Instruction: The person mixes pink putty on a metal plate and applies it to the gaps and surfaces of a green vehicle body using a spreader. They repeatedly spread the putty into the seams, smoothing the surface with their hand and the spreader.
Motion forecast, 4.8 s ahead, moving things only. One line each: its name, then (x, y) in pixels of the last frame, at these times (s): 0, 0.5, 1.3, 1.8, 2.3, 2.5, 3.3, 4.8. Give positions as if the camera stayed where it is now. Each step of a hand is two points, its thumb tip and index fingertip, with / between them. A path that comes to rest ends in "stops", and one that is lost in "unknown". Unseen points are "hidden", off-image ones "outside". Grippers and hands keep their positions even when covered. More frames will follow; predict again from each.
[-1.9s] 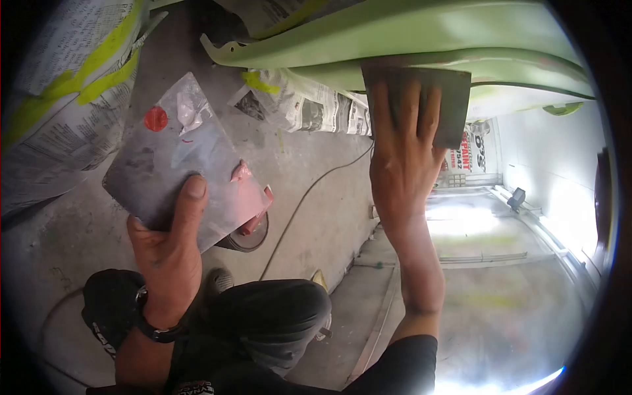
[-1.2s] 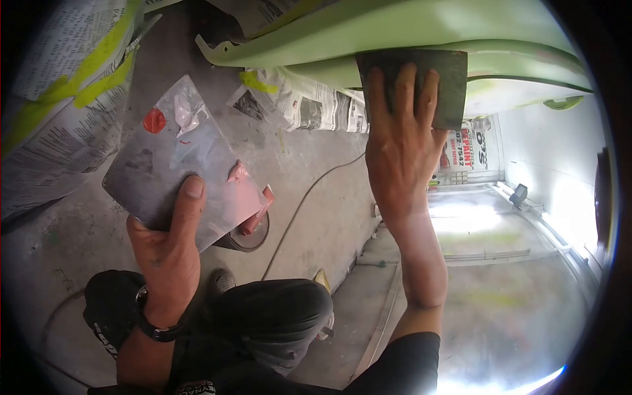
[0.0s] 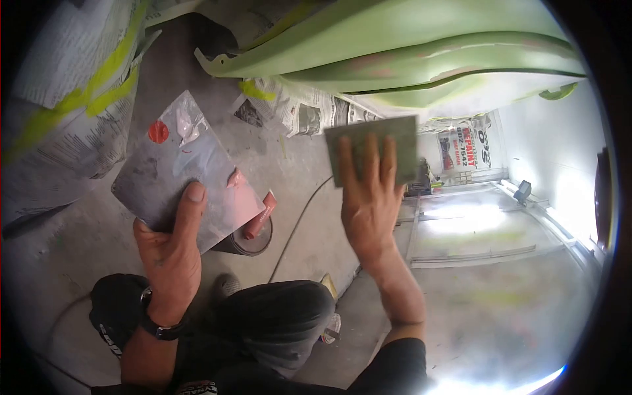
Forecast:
metal mixing plate with putty blobs: (187, 175) (212, 178) (200, 179) (182, 245) (176, 257) (169, 247) (287, 231) (156, 266)
flat rectangular metal spreader: (372, 151) (299, 190) (290, 234) (294, 262) (299, 253) (302, 232) (322, 213) (443, 91)
left hand: (195, 192)/(181, 171) (217, 186)/(216, 181) (213, 191)/(193, 170) (186, 247)/(176, 237) (184, 259)/(168, 248) (181, 253)/(154, 236) (294, 238)/(285, 211) (171, 247)/(165, 237)
right hand: (356, 177)/(352, 141) (307, 215)/(301, 188) (298, 237)/(293, 229) (297, 267)/(299, 267) (303, 262)/(301, 255) (301, 242)/(305, 230) (312, 239)/(317, 227) (466, 96)/(472, 74)

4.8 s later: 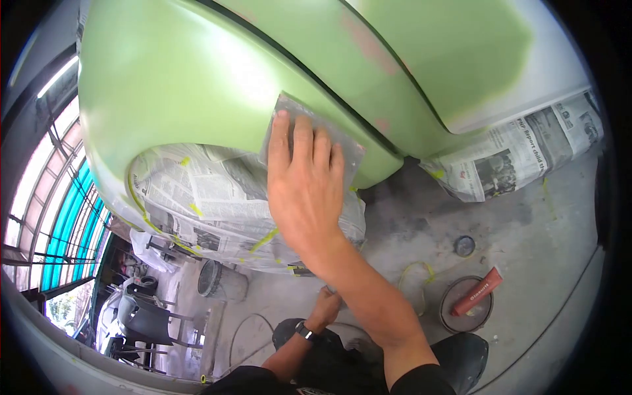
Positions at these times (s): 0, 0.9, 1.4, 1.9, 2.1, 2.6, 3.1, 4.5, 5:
metal mixing plate with putty blobs: (334, 293) (343, 294) (344, 292) (345, 292) (346, 288) (343, 291) (368, 309) (385, 328) (387, 328)
flat rectangular metal spreader: (311, 141) (320, 132) (319, 127) (316, 130) (317, 122) (320, 179) (388, 230) (432, 220) (438, 225)
left hand: (348, 288)/(352, 284) (354, 289)/(357, 292) (354, 289)/(345, 303) (354, 288)/(350, 298) (356, 288)/(356, 296) (357, 287)/(360, 285) (365, 315)/(356, 317) (382, 333)/(376, 334) (386, 332)/(380, 334)
right hand: (279, 158)/(287, 117) (291, 149)/(297, 109) (292, 143)/(297, 106) (290, 144)/(292, 108) (292, 137)/(298, 102) (325, 210)/(314, 173) (394, 241)/(386, 220) (438, 229)/(433, 215) (442, 230)/(440, 217)

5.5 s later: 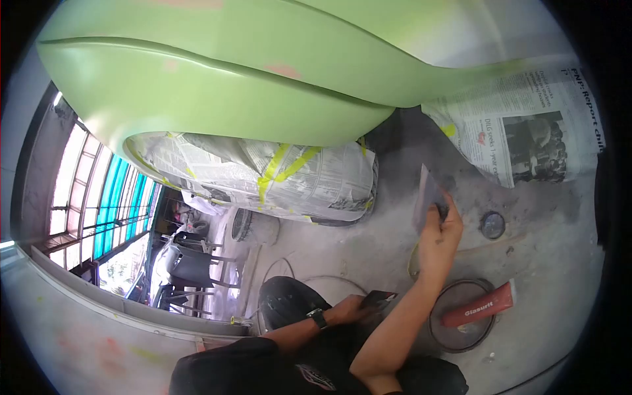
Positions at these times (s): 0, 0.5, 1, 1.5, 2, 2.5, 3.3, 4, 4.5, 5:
metal mixing plate with putty blobs: (377, 303) (378, 303) (279, 236) (228, 204) (225, 219) (238, 244) (353, 248) stops
flat rectangular metal spreader: (431, 200) (401, 190) (344, 207) (249, 215) (248, 223) (298, 239) (379, 157) (328, 101) stops
left hand: (373, 310)/(370, 308) (375, 309)/(370, 306) (276, 243)/(280, 233) (229, 212)/(232, 208) (226, 225)/(230, 223) (236, 247)/(242, 246) (352, 253)/(347, 256) (345, 253)/(339, 257) stops
right hand: (433, 208)/(434, 189) (412, 204)/(406, 177) (364, 238)/(348, 207) (251, 238)/(240, 219) (253, 248)/(237, 231) (326, 253)/(310, 239) (400, 163)/(384, 142) (349, 118)/(331, 92) (344, 119)/(329, 97) (341, 120)/(327, 93)

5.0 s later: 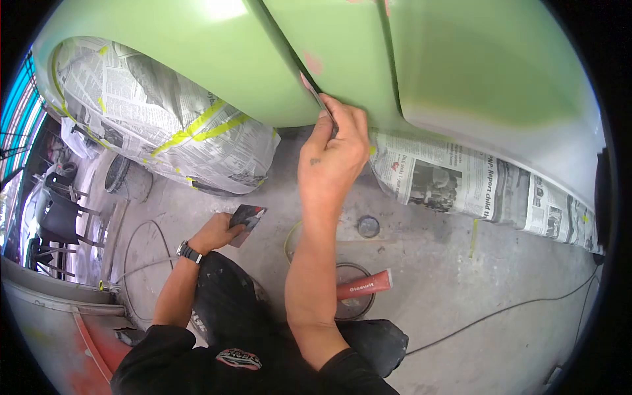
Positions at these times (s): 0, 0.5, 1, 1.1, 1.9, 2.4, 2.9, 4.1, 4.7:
flat rectangular metal spreader: (320, 101) (323, 110) (313, 93) (312, 96) (316, 98) (319, 144) (325, 109) (314, 96) (311, 89)
right hand: (321, 119)/(324, 94) (332, 123)/(328, 102) (313, 118)/(316, 93) (316, 122)/(319, 96) (318, 121)/(318, 99) (327, 151)/(323, 132) (329, 128)/(329, 108) (314, 119)/(318, 94) (323, 115)/(320, 92)

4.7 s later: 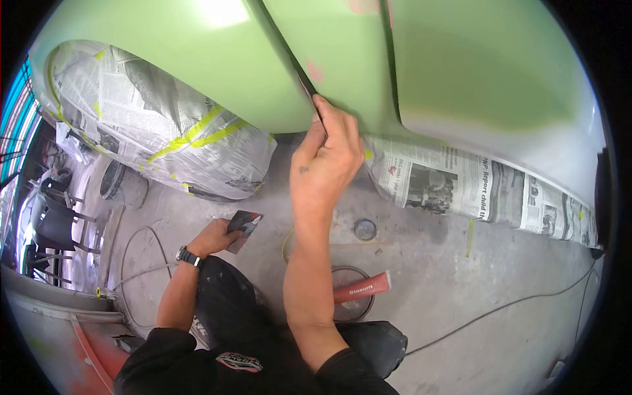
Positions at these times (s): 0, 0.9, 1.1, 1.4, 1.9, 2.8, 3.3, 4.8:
metal mixing plate with putty blobs: (242, 228) (242, 228) (242, 229) (239, 223) (195, 211) (112, 179) (96, 172) (200, 210)
flat rectangular metal spreader: (312, 97) (318, 112) (310, 100) (305, 104) (281, 219) (220, 181) (202, 189) (242, 15)
left hand: (241, 234)/(235, 235) (241, 234)/(235, 235) (239, 234)/(234, 235) (236, 230)/(234, 231) (193, 215)/(202, 194) (112, 185)/(122, 174) (88, 173)/(97, 160) (201, 214)/(203, 208)
right hand: (324, 122)/(321, 100) (325, 139)/(328, 115) (315, 130)/(319, 103) (306, 137)/(312, 105) (277, 201)/(278, 187) (209, 210)/(189, 189) (222, 216)/(205, 192) (250, 64)/(256, 2)

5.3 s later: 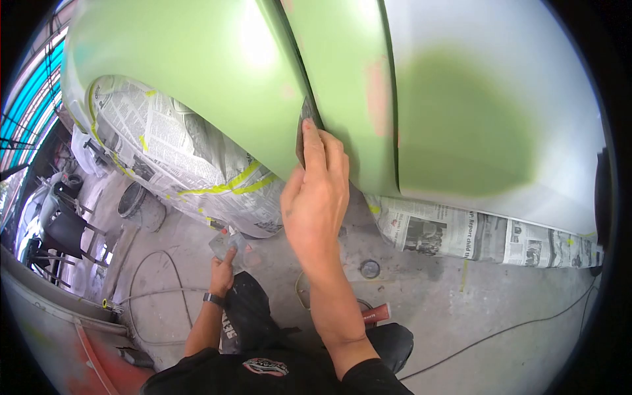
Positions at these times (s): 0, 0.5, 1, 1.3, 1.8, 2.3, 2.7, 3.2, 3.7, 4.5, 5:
flat rectangular metal spreader: (306, 131) (301, 134) (318, 135) (310, 113) (289, 108) (290, 97) (296, 104) (293, 107) (288, 103) (293, 102) (299, 134)
right hand: (313, 164)/(315, 123) (302, 165)/(310, 122) (322, 165)/(323, 129) (315, 149)/(319, 106) (289, 142)/(301, 99) (291, 131)/(302, 88) (295, 135)/(308, 91) (292, 141)/(303, 95) (288, 137)/(297, 95) (291, 137)/(302, 92) (297, 172)/(307, 124)

